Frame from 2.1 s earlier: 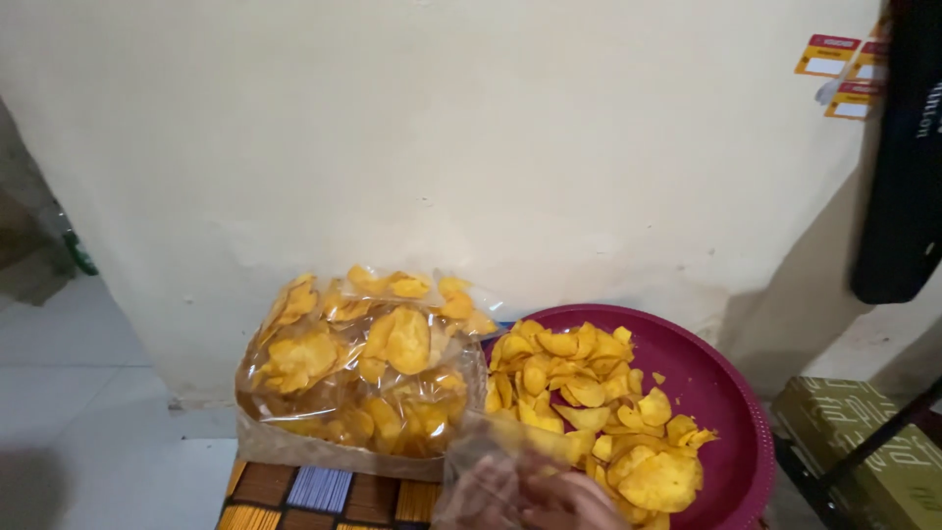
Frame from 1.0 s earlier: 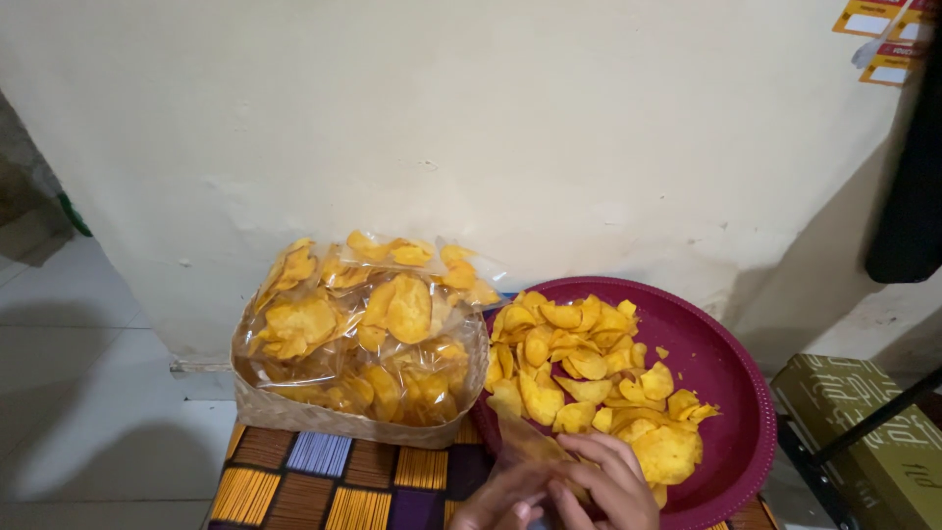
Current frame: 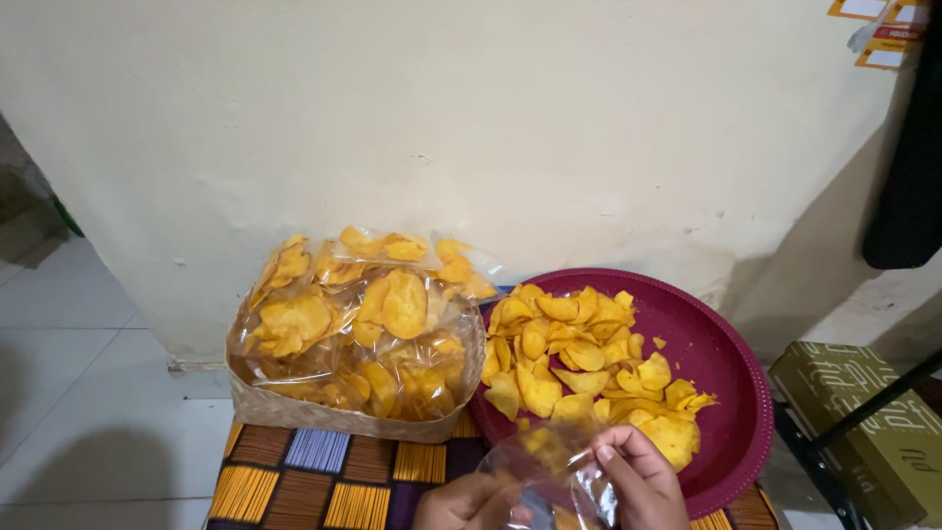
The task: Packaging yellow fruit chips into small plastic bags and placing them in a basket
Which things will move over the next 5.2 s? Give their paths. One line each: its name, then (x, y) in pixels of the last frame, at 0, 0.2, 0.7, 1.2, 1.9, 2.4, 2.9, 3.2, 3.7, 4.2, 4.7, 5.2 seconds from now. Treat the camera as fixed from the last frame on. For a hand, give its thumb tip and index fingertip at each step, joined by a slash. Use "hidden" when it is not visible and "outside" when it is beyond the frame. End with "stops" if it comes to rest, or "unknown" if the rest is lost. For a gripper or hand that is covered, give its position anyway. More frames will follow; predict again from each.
small clear plastic bag: (548, 474) (542, 480) (529, 459) (513, 456) (538, 456) (533, 467) (530, 470) (537, 486) (530, 495) (537, 474) (534, 462) (521, 482)
large round yellow chip: hidden hidden hidden hidden (614, 414) (603, 433) (578, 454) (556, 494) (531, 525) (544, 488) (537, 491) (507, 501)
left hand: (519, 486)/(523, 512) (516, 484)/(530, 498) (484, 468)/(499, 464) (474, 456)/(492, 462) (492, 469)/(513, 486) (495, 484)/(493, 480) (498, 495)/(497, 485) (522, 500)/(519, 487) (508, 489)/(518, 470) (534, 527)/(537, 452) (531, 526)/(537, 463) outside/(543, 468)
right hand: (599, 449)/(593, 451) (596, 447)/(595, 450) (611, 444)/(607, 418) (580, 466)/(592, 480) (648, 436)/(644, 422) (638, 457)/(632, 444) (610, 478)/(605, 457) (590, 486)/(581, 471) (586, 508)/(564, 491) (586, 468)/(593, 481) (559, 497)/(561, 481) (542, 519)/(538, 501)

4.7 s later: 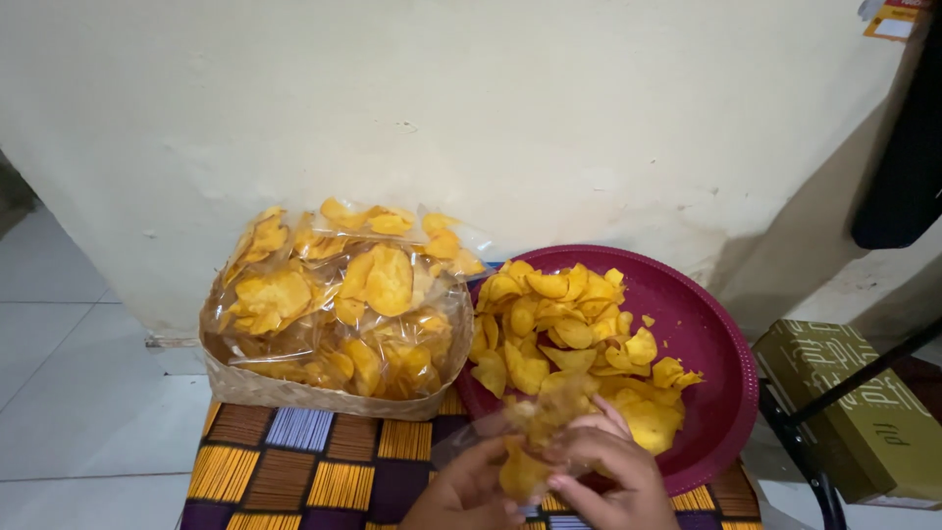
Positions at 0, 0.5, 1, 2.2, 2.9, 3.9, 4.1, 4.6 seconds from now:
small clear plastic bag: (523, 442) (510, 463) (463, 420) (452, 413) (402, 404) (292, 412) (346, 438) (349, 427)
large round yellow chip: (525, 471) (495, 482) (462, 459) (462, 451) (417, 441) (320, 454) (359, 474) (344, 469)
left hand: (519, 505)/(525, 442) (524, 520)/(532, 449) (457, 451)/(462, 406) (444, 434)/(441, 391) (400, 432)/(389, 389) (302, 457)/(267, 409) (339, 467)/(324, 418) (334, 444)/(341, 412)
right hand: (547, 477)/(550, 462) (531, 499)/(526, 481) (581, 430)/(574, 409) (546, 454)/(554, 428) (553, 475)/(538, 455) (557, 444)/(550, 431) (563, 449)/(553, 431) unknown

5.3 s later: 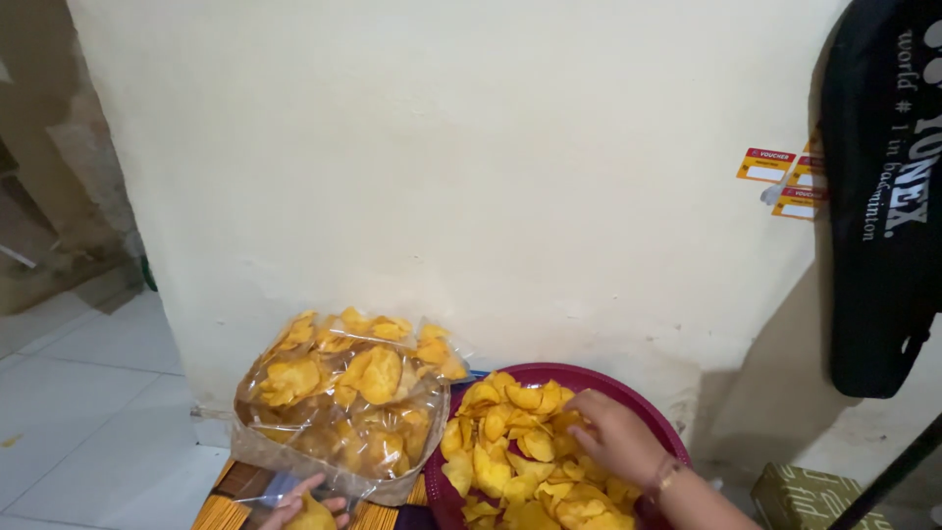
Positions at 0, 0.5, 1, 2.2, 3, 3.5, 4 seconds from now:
small clear plastic bag: (306, 486) (309, 486) hidden (357, 485) (398, 482) (423, 496) (402, 476)
large round yellow chip: (311, 518) (320, 514) hidden (342, 517) (385, 518) outside (384, 520)
oval yellow chip: hidden hidden hidden (477, 441) (468, 422) (416, 469) (375, 463)
right hand: (568, 431)/(561, 415) (480, 472)/(469, 444) (464, 473)/(467, 449) (472, 466)/(479, 469) (489, 430)/(492, 424) (436, 471)/(440, 469) (499, 429)/(489, 426)

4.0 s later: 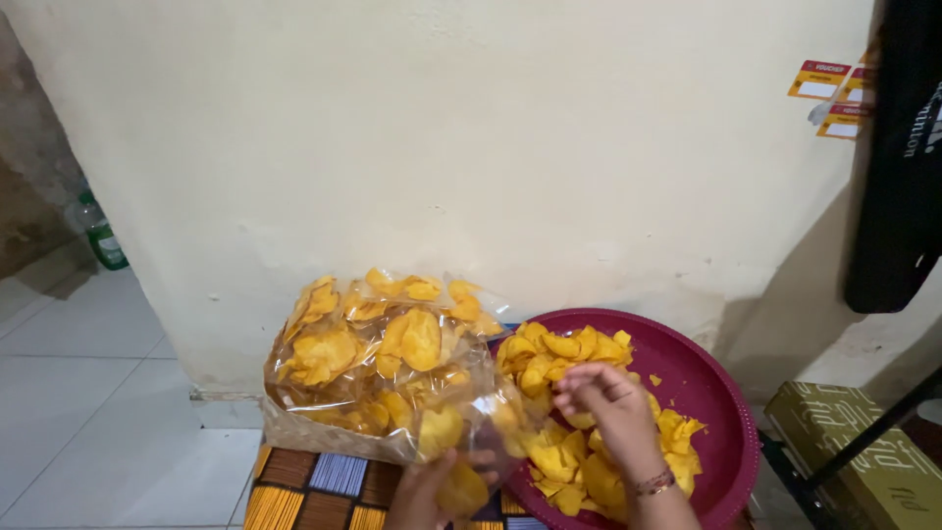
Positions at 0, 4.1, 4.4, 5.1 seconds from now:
small clear plastic bag: (471, 442) hidden (441, 447) (461, 455)
oval yellow chip: (439, 431) hidden (409, 443) (430, 444)
small round yellow chip: hidden hidden (547, 367) (482, 453)
right hand: (576, 383)/(565, 381) (538, 450)/(529, 452) (569, 387)/(557, 372) (525, 430)/(491, 428)

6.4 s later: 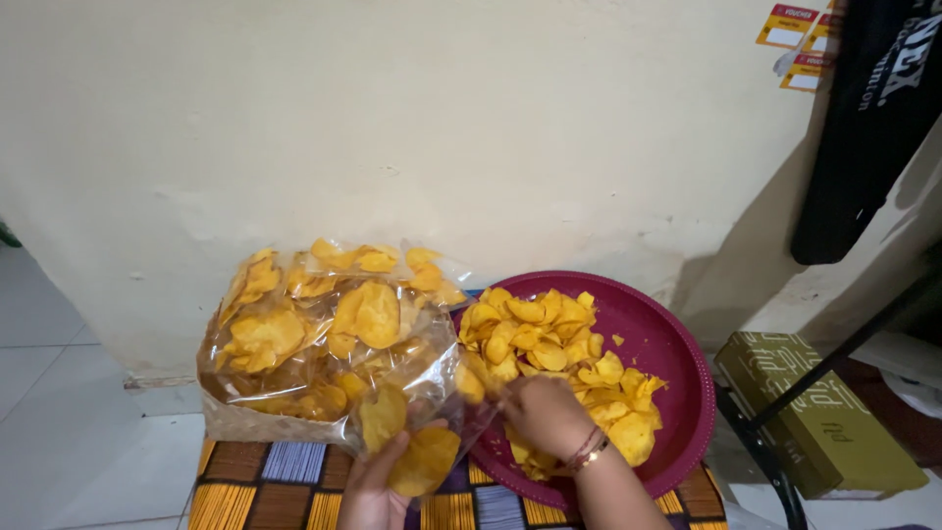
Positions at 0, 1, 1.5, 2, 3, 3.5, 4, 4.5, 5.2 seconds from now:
small clear plastic bag: (419, 415) (422, 426) (421, 425) (418, 426) (443, 440) (402, 417) stops
large round yellow chip: (422, 461) (424, 462) (423, 462) (422, 462) (440, 475) (411, 450) stops
oval yellow chip: (383, 417) (385, 420) (384, 419) (381, 420) (409, 427) (357, 430) (357, 440) stops
curled yellow chip: hidden (504, 347) (506, 346) (492, 376) (458, 454) hidden hidden hidden hidden
left hand: (407, 436)/(417, 406) (407, 435)/(418, 404) (406, 436)/(414, 403) (405, 438)/(411, 404) (430, 445)/(439, 416) (389, 432)/(394, 391) (392, 436)/(393, 396) stops
right hand: (498, 399)/(499, 418) (548, 350)/(526, 334) (547, 344)/(528, 332) (523, 407)/(526, 417) (475, 420)/(452, 414) (481, 400)/(469, 373) (497, 389)/(485, 399) (523, 452)/(502, 432) (508, 436)/(493, 441)

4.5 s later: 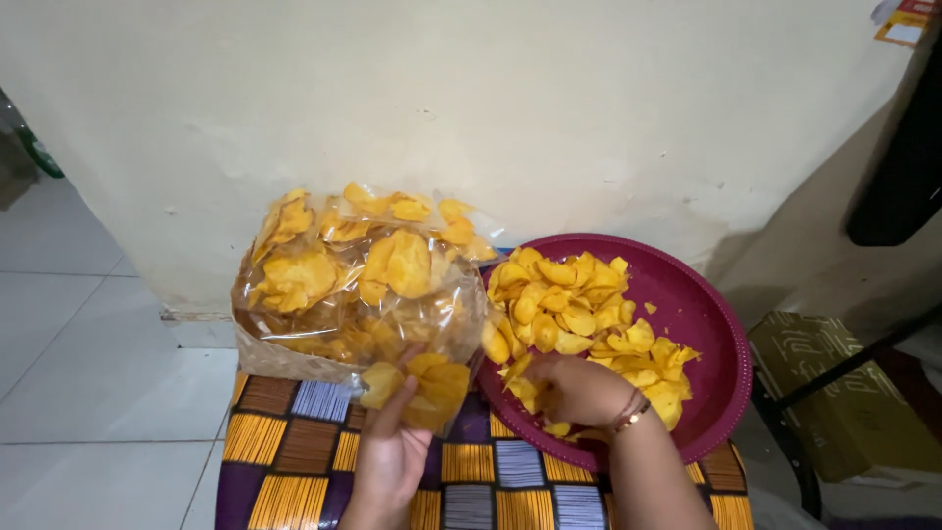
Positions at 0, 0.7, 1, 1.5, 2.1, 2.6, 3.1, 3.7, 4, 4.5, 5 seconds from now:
small clear plastic bag: (424, 365) (427, 365) (434, 368) (466, 379) (433, 372) (491, 370) (502, 412) (500, 434) (494, 421) (526, 456) (321, 280)
large round yellow chip: (434, 396) (438, 395) (443, 399) (466, 408) (449, 400) hidden hidden hidden hidden hidden hidden
oval yellow chip: (381, 384) (384, 384) (392, 381) (421, 387) (394, 382) hidden hidden hidden hidden hidden hidden
small yellow chip: hidden hidden (541, 369) (497, 337) (434, 352) hidden hidden hidden hidden hidden hidden
left hand: (418, 381)/(421, 345) (420, 382)/(424, 347) (431, 384)/(434, 350) (459, 395)/(466, 362) (429, 382)/(423, 344) (437, 390)/(433, 346) (449, 387)/(462, 370) (433, 402)/(433, 420) (450, 410)/(432, 371) (502, 466)/(500, 461) (291, 315)/(303, 312)
right hand: (549, 408)/(527, 387) (534, 391)/(517, 395) (543, 370)/(534, 376) (538, 343)/(517, 341) (526, 346)/(521, 304) (538, 333)/(513, 339) (533, 355)/(512, 353) (553, 368)/(535, 380) (531, 385)/(531, 377) (534, 413)/(534, 407) (538, 357)/(536, 361)

